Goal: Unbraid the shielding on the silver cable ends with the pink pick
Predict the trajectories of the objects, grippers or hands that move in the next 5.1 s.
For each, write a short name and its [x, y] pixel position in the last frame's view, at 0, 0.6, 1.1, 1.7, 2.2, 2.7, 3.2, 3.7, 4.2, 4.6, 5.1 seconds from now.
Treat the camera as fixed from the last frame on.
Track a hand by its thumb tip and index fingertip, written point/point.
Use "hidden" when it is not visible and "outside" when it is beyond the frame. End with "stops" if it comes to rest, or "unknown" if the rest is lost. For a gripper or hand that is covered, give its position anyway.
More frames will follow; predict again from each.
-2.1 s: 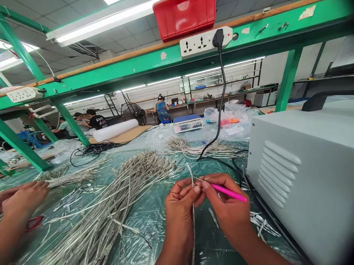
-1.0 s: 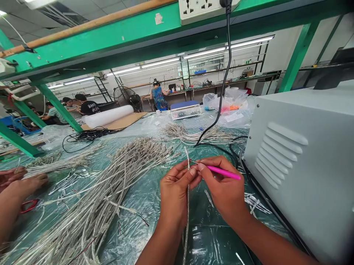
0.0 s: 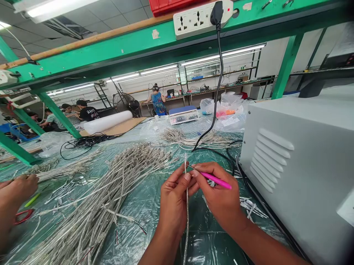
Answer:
pink pick: [214, 179] [216, 176] [221, 177] [213, 181] [215, 179] [219, 181] [214, 181] [215, 180] [226, 172] [215, 176] [213, 180]
left hand: [192, 174]/[188, 164] [193, 174]/[189, 164] [193, 174]/[189, 164] [191, 173]/[188, 163] [195, 174]/[191, 165] [194, 174]/[189, 165] [193, 173]/[189, 165] [193, 174]/[190, 166] [195, 174]/[195, 169] [188, 172]/[185, 164] [191, 173]/[186, 165]
right hand: [195, 172]/[195, 172] [201, 169]/[198, 169] [205, 167]/[203, 167] [196, 175]/[194, 178] [200, 172]/[197, 173] [201, 172]/[200, 174] [198, 176]/[195, 178] [200, 172]/[195, 174] [214, 167]/[208, 167] [196, 171]/[197, 172] [194, 174]/[195, 175]

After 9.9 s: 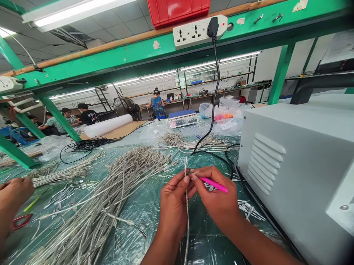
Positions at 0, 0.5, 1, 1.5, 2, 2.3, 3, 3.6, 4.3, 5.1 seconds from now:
right hand: [196, 177]/[195, 178] [202, 170]/[200, 171] [195, 178]/[195, 181] [195, 179]/[194, 183] [196, 179]/[196, 183] [195, 180]/[194, 183] [195, 180]/[194, 184] [199, 175]/[197, 177] [196, 181]/[195, 184] [193, 182]/[192, 185]

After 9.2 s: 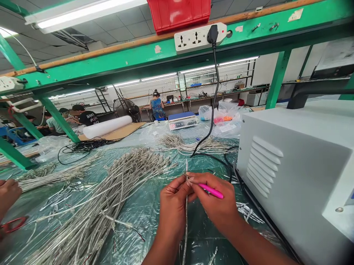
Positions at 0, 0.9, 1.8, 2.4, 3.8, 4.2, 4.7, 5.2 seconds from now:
pink pick: [209, 189] [215, 185] [213, 183] [216, 178] [215, 182] [223, 178] [225, 178] [217, 185]
left hand: [195, 179]/[195, 173] [192, 179]/[192, 173] [190, 180]/[178, 171] [191, 179]/[187, 171] [183, 183]/[186, 176] [184, 182]/[192, 174] [185, 182]/[192, 176] [174, 179]/[175, 178]
right hand: [194, 183]/[190, 184] [196, 178]/[197, 182] [198, 178]/[197, 180] [203, 173]/[201, 174] [200, 172]/[195, 174] [209, 168]/[203, 168] [198, 172]/[207, 171] [197, 174]/[201, 174]

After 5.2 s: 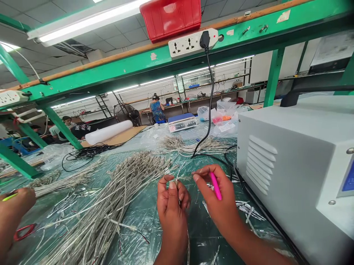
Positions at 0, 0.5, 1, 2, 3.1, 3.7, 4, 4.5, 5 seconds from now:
pink pick: [215, 185] [217, 185] [204, 203] [212, 184] [209, 185] [201, 196] [203, 193] [214, 187] [209, 190]
silver braided cable: [184, 213] [190, 210] [187, 210] [183, 212] [180, 215] [173, 214] [165, 213] [178, 218] [183, 219]
left hand: [174, 180]/[175, 180] [187, 181]/[186, 183] [183, 182]/[175, 188] [179, 177]/[176, 182] [180, 176]/[183, 179] [167, 174]/[168, 174] [155, 173]/[156, 173] [173, 175]/[174, 178] [187, 179]/[188, 179]
right hand: [196, 175]/[200, 175] [193, 176]/[201, 179] [192, 186]/[194, 197] [193, 173]/[185, 177] [186, 182]/[190, 193] [185, 193]/[184, 200] [186, 184]/[186, 194] [197, 173]/[192, 167] [191, 178]/[189, 185]

